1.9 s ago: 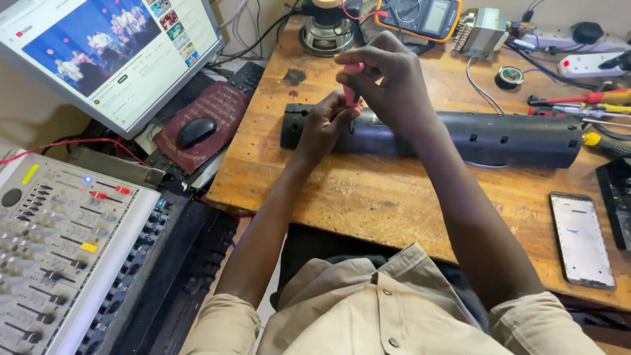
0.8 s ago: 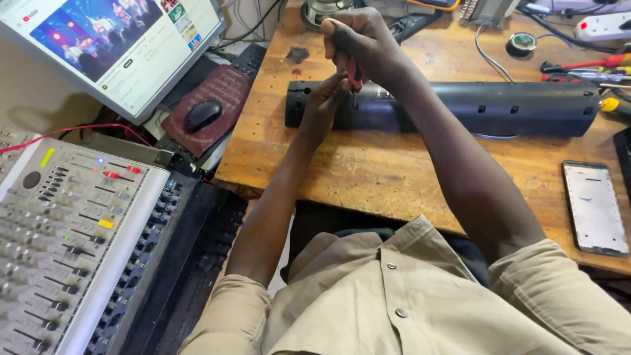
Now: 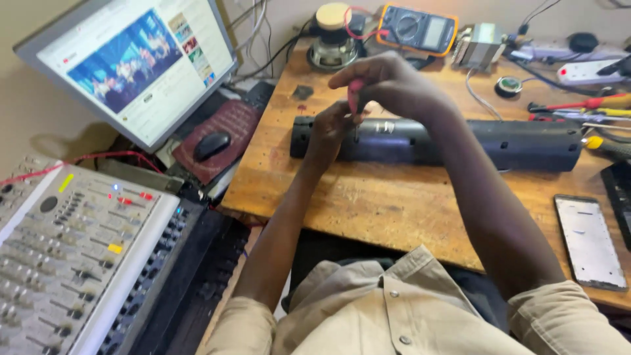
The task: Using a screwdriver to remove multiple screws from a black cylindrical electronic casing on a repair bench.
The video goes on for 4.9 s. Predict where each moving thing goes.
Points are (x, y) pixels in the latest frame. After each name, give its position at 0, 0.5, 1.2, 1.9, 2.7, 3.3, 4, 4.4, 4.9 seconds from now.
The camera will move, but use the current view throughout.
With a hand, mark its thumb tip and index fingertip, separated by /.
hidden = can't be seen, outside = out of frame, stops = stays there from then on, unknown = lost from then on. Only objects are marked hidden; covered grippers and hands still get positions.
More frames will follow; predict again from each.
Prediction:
left hand: (362, 116)/(366, 109) (371, 117)/(365, 102) (369, 117)/(356, 108) (374, 111)/(365, 111) (375, 106)/(344, 121) (379, 107)/(364, 106) (382, 112)/(367, 95) (375, 120)/(354, 111) (366, 116)/(367, 97)
right hand: (359, 101)/(332, 85) (344, 101)/(340, 79) (340, 93)/(352, 83) (336, 99)/(340, 90) (349, 88)/(348, 77) (344, 83)/(348, 82) (347, 90)/(346, 78) (356, 91)/(337, 78) (367, 84)/(339, 75)

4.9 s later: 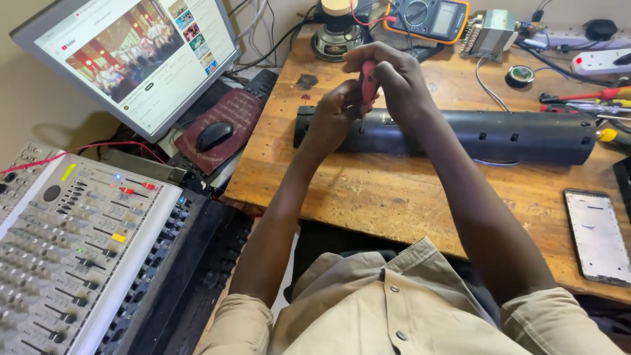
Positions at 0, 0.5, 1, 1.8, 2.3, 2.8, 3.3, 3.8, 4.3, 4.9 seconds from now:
pink and black screwdriver: (367, 95) (370, 94) (360, 89) (363, 93) (359, 91) (375, 84) (393, 73) (390, 83) (407, 77) (374, 81)
left hand: (373, 106)/(375, 85) (382, 106)/(365, 100) (384, 102)/(369, 82) (382, 108)/(363, 94) (372, 99)/(348, 105) (354, 122)/(345, 101) (354, 149)/(353, 103) (356, 157)/(356, 101) (350, 153)/(357, 113) (351, 151)/(358, 117)
right hand: (375, 71)/(346, 61) (363, 75)/(354, 55) (337, 86)/(345, 76) (352, 85)/(355, 72) (351, 97)/(343, 64) (377, 81)/(382, 23) (401, 65)/(412, 17) (394, 70)/(407, 19) (412, 66)/(436, 14) (359, 74)/(371, 47)

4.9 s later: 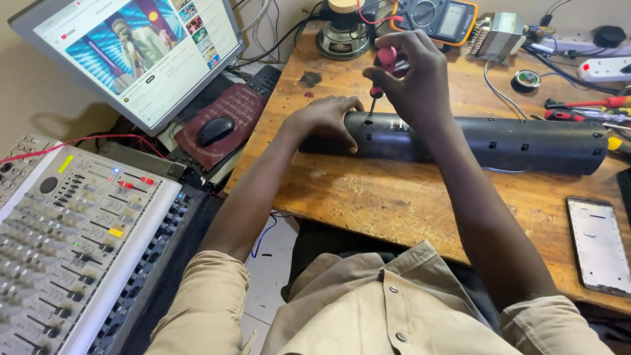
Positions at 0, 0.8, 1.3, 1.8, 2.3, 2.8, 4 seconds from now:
pink and black screwdriver: (380, 80) (375, 70) (375, 68) (375, 70) stops
left hand: (353, 151)/(361, 116) (379, 94)/(374, 91) (381, 94)/(368, 94) (384, 97)/(367, 96) (386, 98)/(372, 97) (380, 97)/(377, 99) (387, 97)/(375, 98)
right hand: (365, 73)/(378, 46) (369, 38)/(360, 27) (360, 5)/(353, 26) (340, 13)/(340, 35) (364, 46)/(375, 26) (365, 47)/(377, 39) (388, 33)/(383, 34)

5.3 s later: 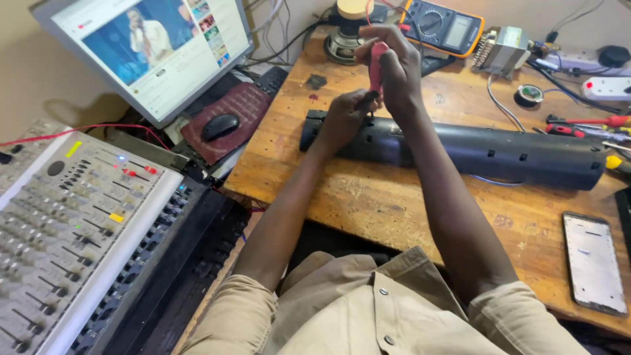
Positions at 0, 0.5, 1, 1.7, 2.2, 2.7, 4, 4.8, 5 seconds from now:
left hand: (376, 102)/(379, 105) (380, 104)/(382, 98) (383, 104)/(384, 99) (381, 104)/(382, 103) (382, 106)/(384, 95) (382, 101)/(381, 95) (388, 107)/(376, 111) (386, 103)/(384, 93) (382, 104)/(378, 107)
right hand: (379, 53)/(362, 36) (383, 51)/(367, 41) (374, 45)/(365, 33) (379, 56)/(363, 36) (369, 52)/(373, 29) (374, 50)/(373, 35) (388, 57)/(365, 40) (375, 52)/(367, 41) (381, 56)/(362, 35)

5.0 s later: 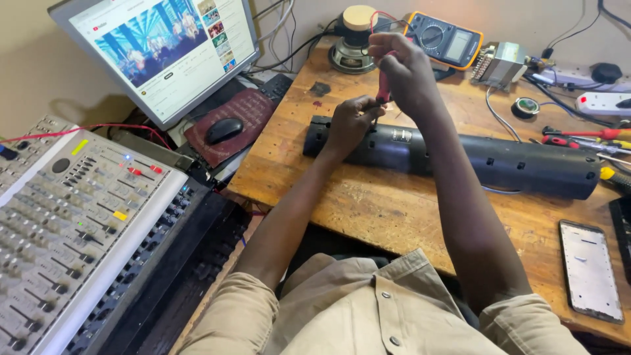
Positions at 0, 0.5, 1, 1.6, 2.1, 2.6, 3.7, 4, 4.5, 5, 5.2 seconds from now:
pink and black screwdriver: (384, 88) (381, 85) (381, 85) (380, 80) (399, 59) (404, 54) (447, 45) (460, 39) (448, 44) (472, 40) (472, 41)
left hand: (386, 110)/(382, 113) (385, 109)/(380, 112) (386, 109)/(382, 108) (388, 109)/(370, 113) (378, 98)/(372, 90) (368, 116)/(380, 99) (371, 105)/(378, 98) (368, 104)/(373, 52) (388, 92)/(387, 92) (374, 100)/(384, 75) (374, 111)/(394, 85)
right hand: (387, 64)/(369, 43) (374, 60)/(369, 40) (381, 65)/(366, 41) (361, 73)/(367, 47) (386, 32)/(398, 13) (395, 22)/(406, 6) outside/(487, 22) outside outside/(483, 15) outside/(525, 1) outside/(523, 1)

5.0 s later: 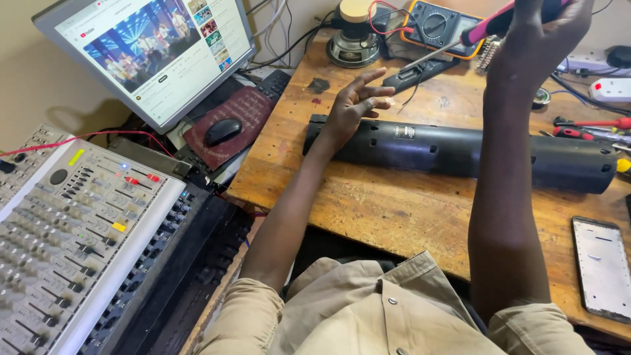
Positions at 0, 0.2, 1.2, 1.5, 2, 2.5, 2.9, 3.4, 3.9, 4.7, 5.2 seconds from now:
pink and black screwdriver: (478, 33) (478, 33) (475, 44) (470, 46) (466, 47) (468, 48) (470, 48) (474, 44) (475, 45) (452, 43) (382, 61)
left hand: (374, 98)/(384, 71) (375, 109)/(395, 82) (351, 73)/(359, 92) (353, 72)/(352, 95) (379, 87)/(387, 85) (377, 84)/(382, 85) (376, 86)/(383, 85) (370, 87)/(380, 84) (354, 83)/(363, 80) (332, 94)/(338, 84) (318, 99)/(329, 89)
right hand: outside outside (523, 2)/(526, 15) (513, 4)/(519, 24) (505, 5)/(512, 27) (518, 7)/(517, 31) (520, 8)/(522, 31) (532, 6)/(530, 28) outside/(515, 8) (480, 0)/(490, 7) (382, 26)/(396, 22)

